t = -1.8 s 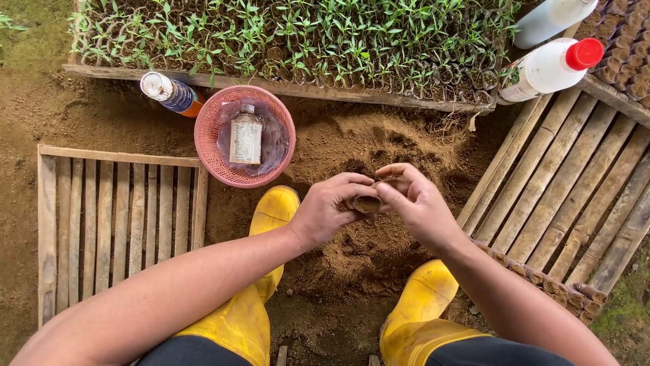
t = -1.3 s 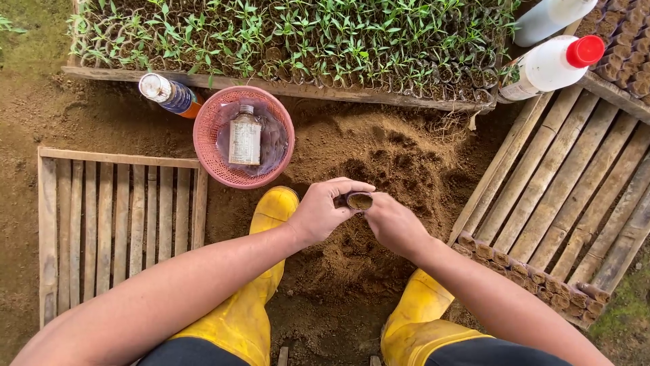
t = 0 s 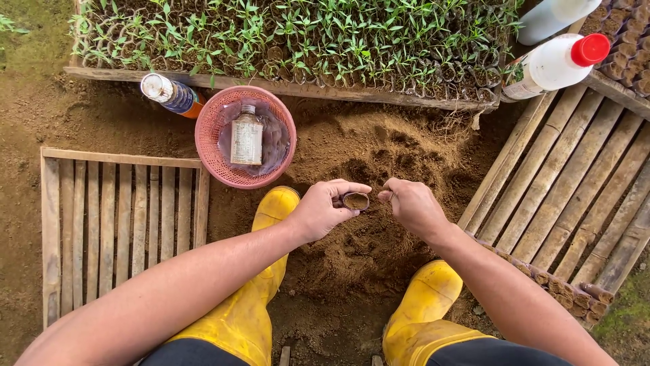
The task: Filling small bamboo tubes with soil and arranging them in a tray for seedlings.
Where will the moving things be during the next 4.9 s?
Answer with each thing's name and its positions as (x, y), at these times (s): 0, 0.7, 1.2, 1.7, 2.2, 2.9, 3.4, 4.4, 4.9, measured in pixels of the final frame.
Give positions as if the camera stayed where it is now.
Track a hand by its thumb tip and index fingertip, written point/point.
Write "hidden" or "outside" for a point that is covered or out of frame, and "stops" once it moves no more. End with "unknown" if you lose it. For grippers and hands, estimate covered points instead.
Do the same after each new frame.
left hand: (356, 214)/(370, 189) (356, 212)/(370, 188) (355, 212)/(368, 187) (356, 212)/(368, 188) (352, 210)/(367, 187) (344, 207)/(370, 186) (348, 208)/(372, 189) (361, 217)/(383, 197) (368, 213)/(380, 199)
right hand: (382, 195)/(384, 199) (385, 193)/(386, 193) (395, 198)/(390, 202) (387, 195)/(389, 204) (386, 230)/(379, 224) (382, 230)/(375, 223) (381, 211)/(360, 204) (360, 214)/(361, 184) (368, 215)/(372, 178)

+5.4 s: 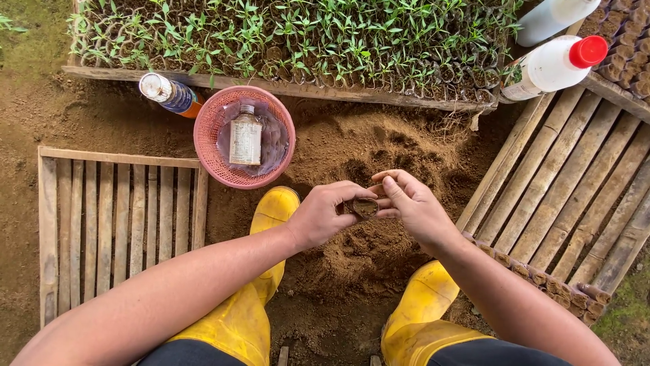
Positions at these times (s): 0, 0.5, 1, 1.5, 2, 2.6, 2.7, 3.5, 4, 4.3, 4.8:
left hand: (367, 213)/(375, 195) (369, 218)/(376, 194) (363, 214)/(371, 193) (368, 217)/(374, 192) (372, 221)/(379, 198) (373, 224)/(385, 199) (375, 223)/(387, 199) (377, 216)/(379, 197) (377, 219)/(384, 198) (376, 217)/(380, 197) (372, 211)/(373, 197)
right hand: (385, 179)/(372, 177) (386, 238)/(378, 231) (392, 212)/(382, 210) (377, 200)/(374, 179) (365, 209)/(364, 183) (366, 209)/(367, 176) (364, 214)/(365, 178) (374, 200)/(371, 174) (366, 210)/(370, 175) stops

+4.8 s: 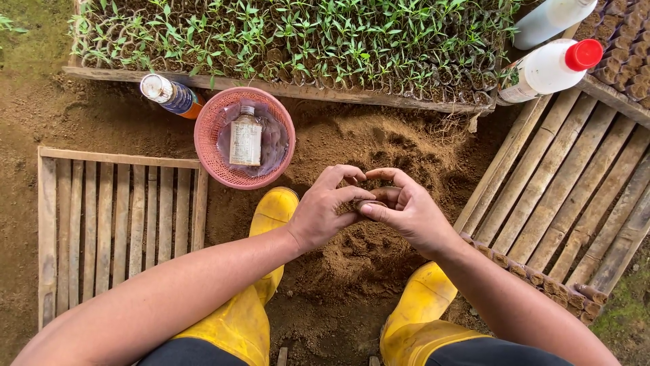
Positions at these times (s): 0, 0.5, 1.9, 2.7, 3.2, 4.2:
small soil-filled plastic tube: (355, 205) (355, 206) (377, 199) (506, 205) (592, 261) (611, 289)
left hand: (371, 211)/(373, 197) (372, 212)/(377, 195) (378, 204)/(382, 185) (461, 199)/(456, 193) (598, 229)/(596, 242) (645, 274)/(607, 279)
right hand: (362, 210)/(367, 172) (363, 208)/(368, 173) (392, 195)/(396, 205) (522, 206)/(524, 217) (610, 264)/(607, 272) (610, 291)/(609, 296)

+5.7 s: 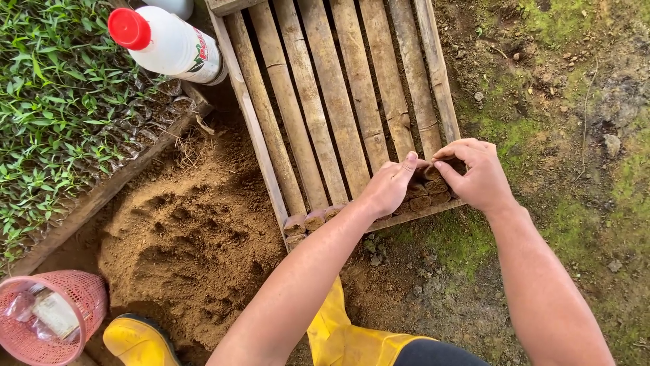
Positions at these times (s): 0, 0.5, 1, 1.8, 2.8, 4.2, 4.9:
small soil-filled plastic tube: (430, 171) (428, 170) (417, 167) (418, 166) (226, 230) (156, 256) (177, 252)
left hand: (417, 148)/(428, 164) (418, 149)/(430, 160) (392, 150)/(407, 160) (409, 178)/(418, 146) (254, 220)/(249, 205) (175, 248)/(162, 232) (192, 253)/(183, 235)
right hand: (437, 165)/(437, 159) (432, 166)/(432, 161) (431, 157)/(427, 153) (426, 164)/(424, 165) (211, 240)/(207, 203) (219, 253)/(223, 249) (154, 253)/(146, 244)

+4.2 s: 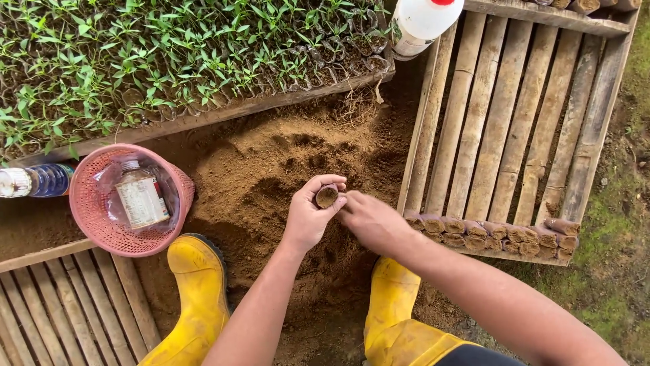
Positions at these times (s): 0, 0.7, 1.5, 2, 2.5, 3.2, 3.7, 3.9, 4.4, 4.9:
small soil-filled plastic tube: (326, 197) (345, 203) (364, 211) (390, 205) (418, 203) (437, 206) (420, 211) stops
left hand: (347, 198)/(345, 178) (357, 210)/(363, 189) (380, 218)/(392, 197) (406, 212)/(409, 191) (435, 212)/(434, 191) (450, 213)/(453, 195) (426, 239)/(421, 198) (428, 244)/(420, 200) stops
right hand: (351, 218)/(347, 215) (361, 197)/(353, 184) (366, 216)/(369, 173) (394, 211)/(395, 173) (423, 207)/(422, 172) (449, 210)/(444, 175) (423, 214)/(422, 199) (424, 213)/(423, 198) (425, 213)/(426, 200) (436, 202)/(428, 199)

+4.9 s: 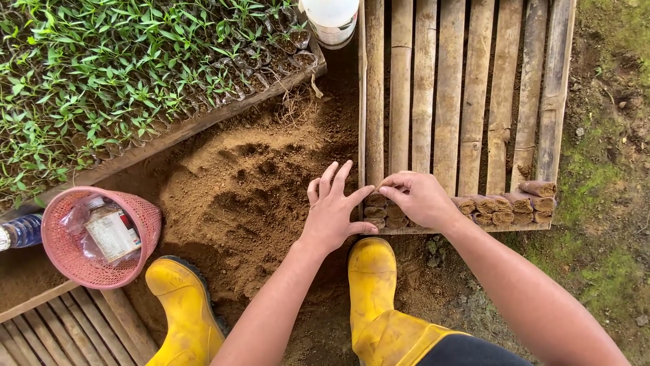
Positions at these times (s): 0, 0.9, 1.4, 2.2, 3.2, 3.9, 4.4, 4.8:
small soil-filled plastic tube: (376, 199) (361, 211) (351, 218) stops
empty translucent purple plastic sleeve: hidden hidden hidden hidden (150, 306) (179, 252) (170, 254) (184, 244)
left hand: (378, 233)/(370, 190) (301, 242)/(293, 253) (115, 245)/(117, 239) (122, 238)/(127, 241) (149, 318)/(148, 309) (174, 269)/(161, 256) (171, 265)/(158, 253) (173, 250)/(170, 250)
right hand: (384, 188)/(378, 186) (318, 206)/(334, 224) (118, 255)/(130, 238) (121, 246)/(130, 246) (160, 308)/(156, 306) (195, 267)/(192, 268) (182, 265)/(187, 267) (192, 252)/(185, 255)

